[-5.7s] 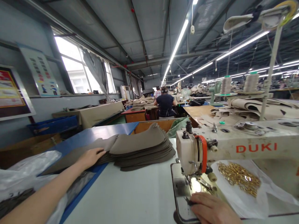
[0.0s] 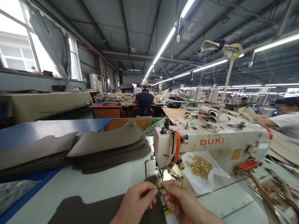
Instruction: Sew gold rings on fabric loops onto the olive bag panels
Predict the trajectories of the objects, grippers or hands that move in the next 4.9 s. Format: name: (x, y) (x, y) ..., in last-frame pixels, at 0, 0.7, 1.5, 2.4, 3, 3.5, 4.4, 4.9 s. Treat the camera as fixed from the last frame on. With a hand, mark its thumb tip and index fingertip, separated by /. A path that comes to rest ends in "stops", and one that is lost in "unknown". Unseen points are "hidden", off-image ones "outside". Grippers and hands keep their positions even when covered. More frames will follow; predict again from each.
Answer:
olive fabric bag panel: (110, 213) (110, 213) (110, 213) (110, 213) (110, 213) (110, 213) outside outside
small gold ring: hidden (159, 187) (157, 195) (158, 191) (159, 190) (159, 191) (158, 201) hidden
short olive fabric loop: (157, 188) (155, 189) (156, 195) (157, 191) (158, 190) (158, 192) (157, 203) (159, 198)
left hand: (157, 191)/(158, 198) (158, 188)/(155, 188) (155, 199)/(153, 199) (157, 194)/(153, 192) (158, 194)/(160, 196) (157, 194)/(159, 199) (152, 207)/(156, 205) (155, 201)/(159, 210)

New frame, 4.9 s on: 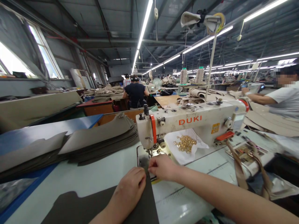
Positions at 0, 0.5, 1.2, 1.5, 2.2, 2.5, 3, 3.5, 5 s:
olive fabric bag panel: (103, 207) (102, 205) (103, 206) (106, 202) (107, 197) (106, 198) (106, 198) (105, 199) (108, 199)
right hand: (152, 171)/(149, 175) (153, 177)/(150, 181) (157, 194)/(155, 193) (157, 198)/(157, 196) (149, 196)/(152, 195) (150, 195)/(151, 195) (151, 194)/(151, 192) (153, 190)/(150, 188) (151, 191)/(151, 190)

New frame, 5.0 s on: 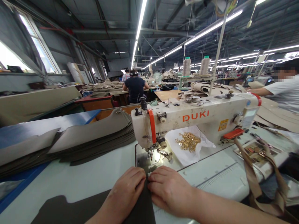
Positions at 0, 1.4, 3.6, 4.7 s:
olive fabric bag panel: (97, 210) (114, 180) (117, 178) (111, 184)
short olive fabric loop: (147, 179) (151, 158) (150, 159) (149, 160)
left hand: (142, 177)/(147, 182) (147, 157)/(152, 160) (145, 164)/(151, 161) (144, 165)/(150, 161)
right hand: (150, 197)/(150, 195) (154, 167)/(155, 169) (152, 171)/(155, 173) (152, 172)/(153, 175)

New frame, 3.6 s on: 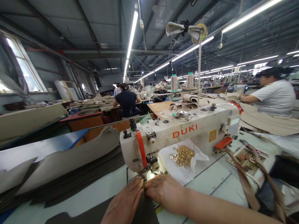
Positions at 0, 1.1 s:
olive fabric bag panel: (105, 216) outside

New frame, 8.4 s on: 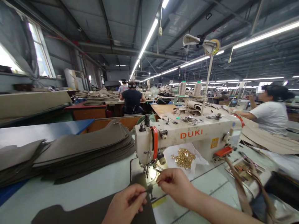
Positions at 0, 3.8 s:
olive fabric bag panel: (98, 214) (132, 195)
small gold ring: (157, 182) (144, 192)
short olive fabric loop: (149, 192) (143, 193)
right hand: (163, 185)/(157, 186) (145, 199)/(145, 199)

